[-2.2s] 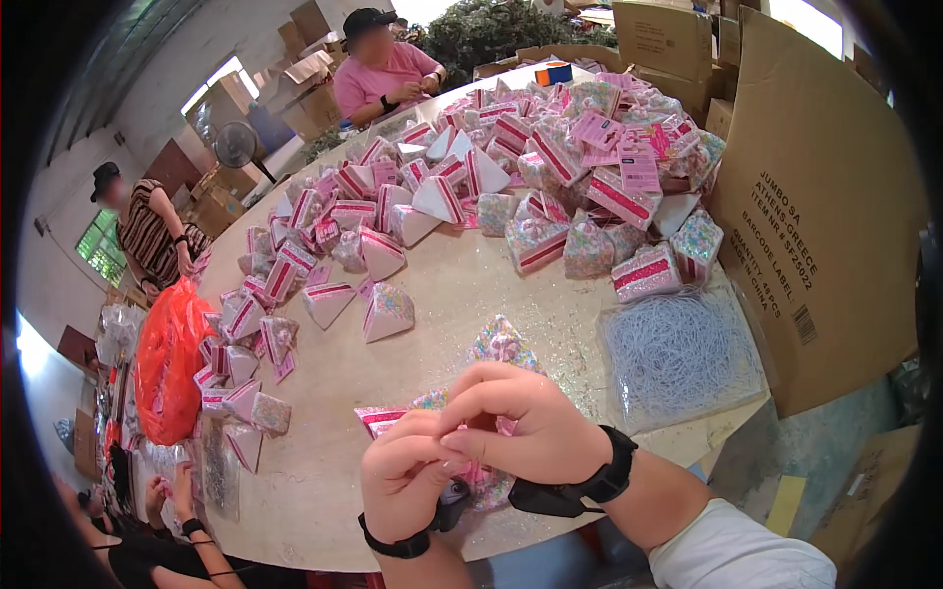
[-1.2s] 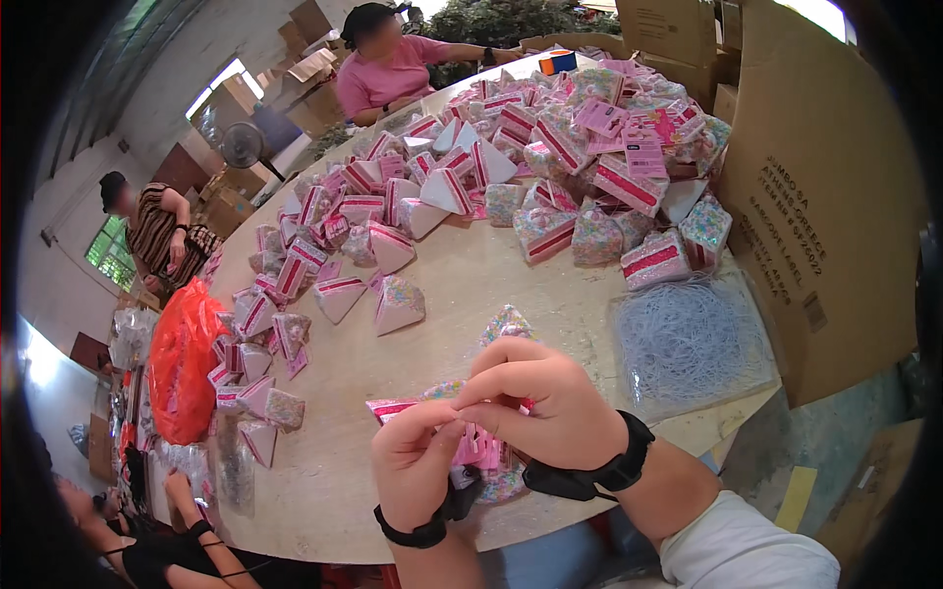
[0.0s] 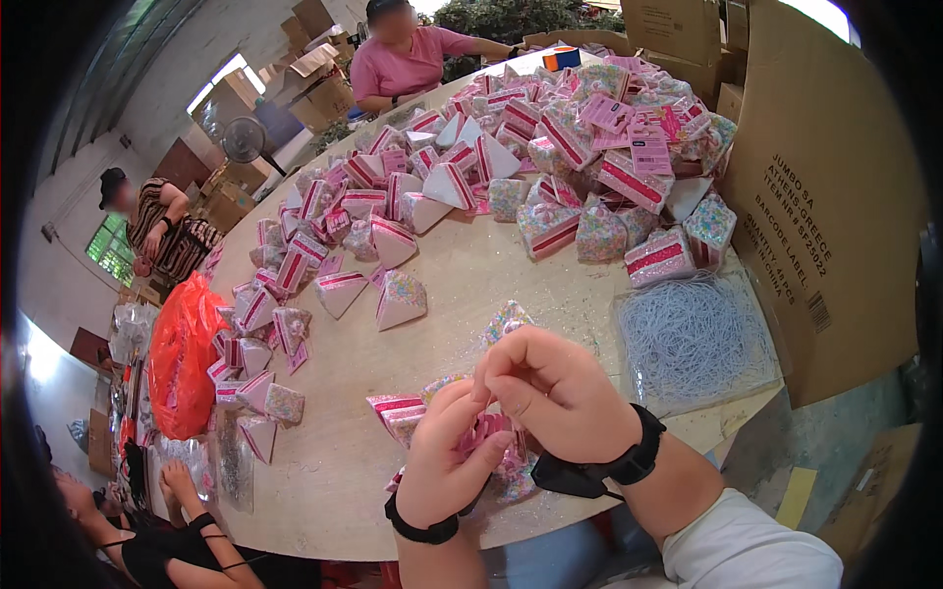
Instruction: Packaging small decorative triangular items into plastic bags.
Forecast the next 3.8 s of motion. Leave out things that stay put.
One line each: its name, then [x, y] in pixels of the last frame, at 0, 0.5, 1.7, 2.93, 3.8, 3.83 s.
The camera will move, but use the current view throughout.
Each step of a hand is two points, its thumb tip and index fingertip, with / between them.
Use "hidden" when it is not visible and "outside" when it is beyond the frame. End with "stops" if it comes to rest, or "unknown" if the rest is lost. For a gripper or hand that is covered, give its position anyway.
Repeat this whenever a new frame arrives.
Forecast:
bunch of glittery cake-slice ornaments with pink tags: [474, 415] [458, 423] hidden [427, 496] [529, 458] [523, 457]
left hand: [511, 435]/[503, 397] [530, 433]/[521, 383] outside/[442, 553] [254, 385]/[283, 378] [468, 338]/[481, 324] [457, 337]/[471, 323]
right hand: [494, 388]/[489, 380] [536, 373]/[533, 370] unknown

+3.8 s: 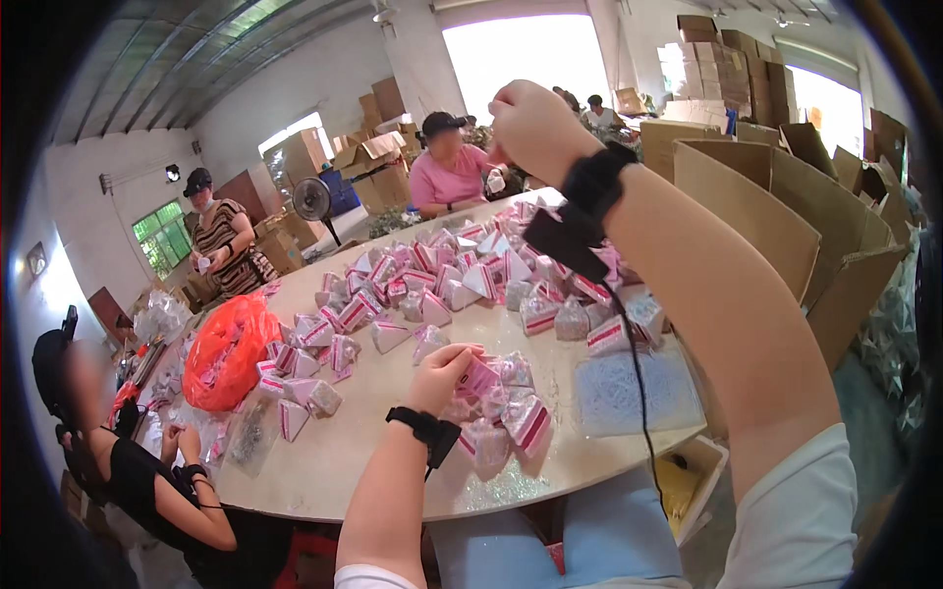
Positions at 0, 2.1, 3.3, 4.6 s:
bunch of glittery cake-slice ornaments with pink tags: [498, 408] [451, 467] [453, 388] [511, 367]
left hand: [474, 353]/[484, 350] [429, 469]/[419, 480] [479, 378]/[479, 385] [525, 379]/[527, 385]
right hand: [489, 121]/[489, 122] [465, 390]/[459, 386] [483, 417]/[485, 416] [517, 392]/[513, 389]

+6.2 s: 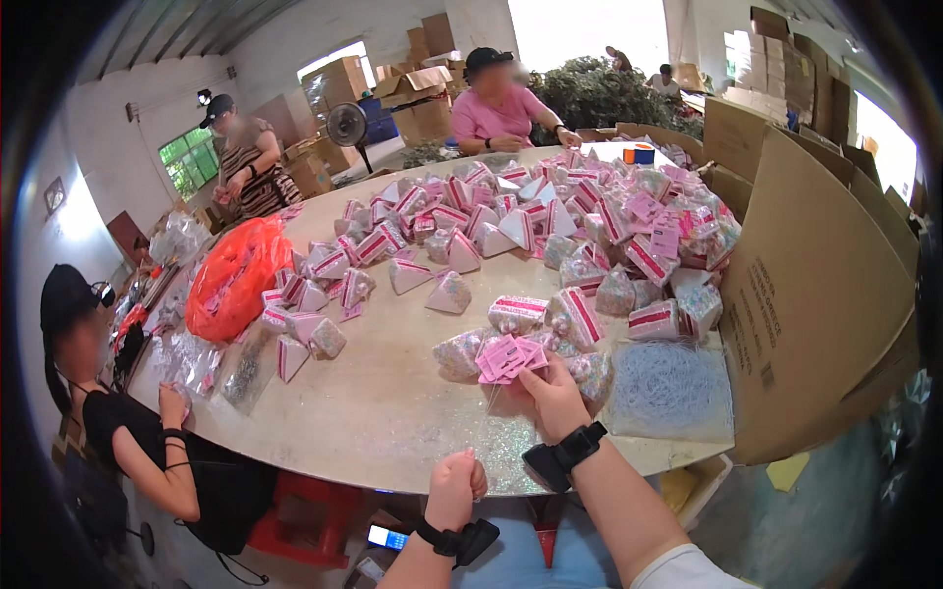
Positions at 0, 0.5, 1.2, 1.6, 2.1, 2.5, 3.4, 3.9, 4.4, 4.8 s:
bunch of glittery cake-slice ornaments with pink tags: [528, 350] [502, 373] [481, 384] [593, 212] [671, 192] [669, 194] [666, 206] stops
pink-striped cake-slice ornament: hidden hidden hidden hidden hidden hidden [383, 321] [393, 341] [333, 470] [288, 415]
pink-striped cake-slice ornament: hidden hidden hidden hidden hidden hidden [608, 320] [608, 320] [611, 322] [519, 326]
left hand: [470, 450]/[466, 482] [500, 446]/[503, 470] [499, 450]/[504, 474] [512, 454]/[508, 471] [519, 455]/[511, 470] [529, 457]/[521, 469] [363, 419]/[347, 388] [370, 366]/[369, 364] [335, 477]/[336, 459] [303, 420]/[304, 411]
right hand: [522, 368]/[519, 354] [487, 426]/[484, 430] [485, 341]/[486, 355] [602, 80]/[599, 84] [681, 180]/[679, 180] [672, 191]/[678, 179] [601, 474]/[599, 465] [584, 480]/[585, 471] [590, 296]/[608, 280] [539, 347]/[540, 337]

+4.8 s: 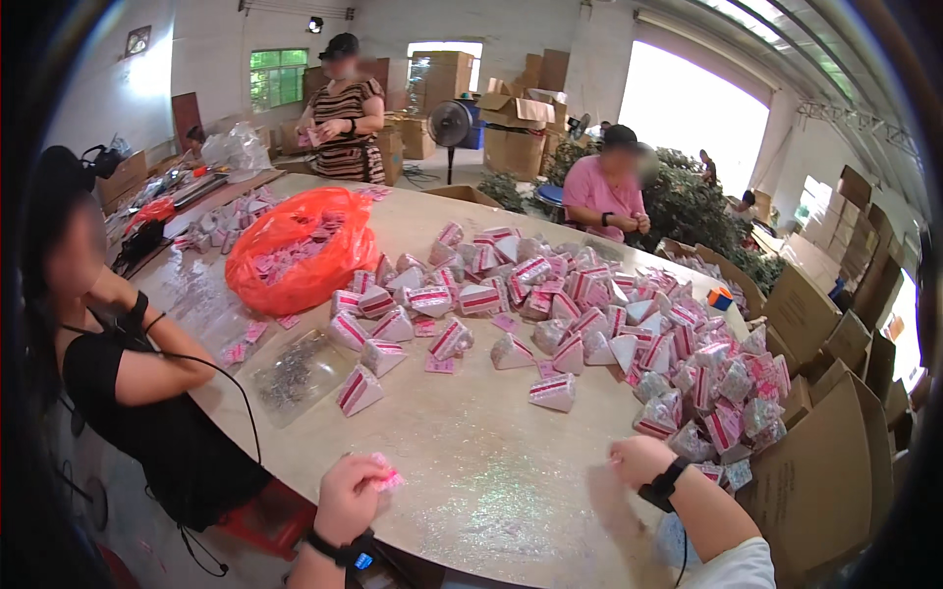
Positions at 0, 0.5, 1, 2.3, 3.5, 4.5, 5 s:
pink-striped cake-slice ornament: [377, 486] [453, 383] [482, 418] [460, 531] [486, 533] [512, 537] [507, 534]
pink-striped cake-slice ornament: [589, 438] [492, 401] [510, 439] [530, 551] [516, 546] [528, 551] [526, 551]
pink-striped cake-slice ornament: [449, 339] [449, 339] [472, 335] [508, 481] [529, 486] [551, 476] [550, 473]
pink-striped cake-slice ornament: [553, 392] [529, 388] hidden [621, 480] [637, 489] stops
left hand: [377, 483]/[384, 475] [436, 367]/[427, 351] [449, 401]/[447, 391] [454, 488]/[447, 460] [493, 519]/[465, 466] [506, 494]/[510, 472] [488, 489]/[487, 468]
right hand: [612, 471]/[612, 460] [529, 378]/[531, 372] [541, 437]/[543, 434] [558, 506]/[558, 485] [516, 502]/[520, 499] stops

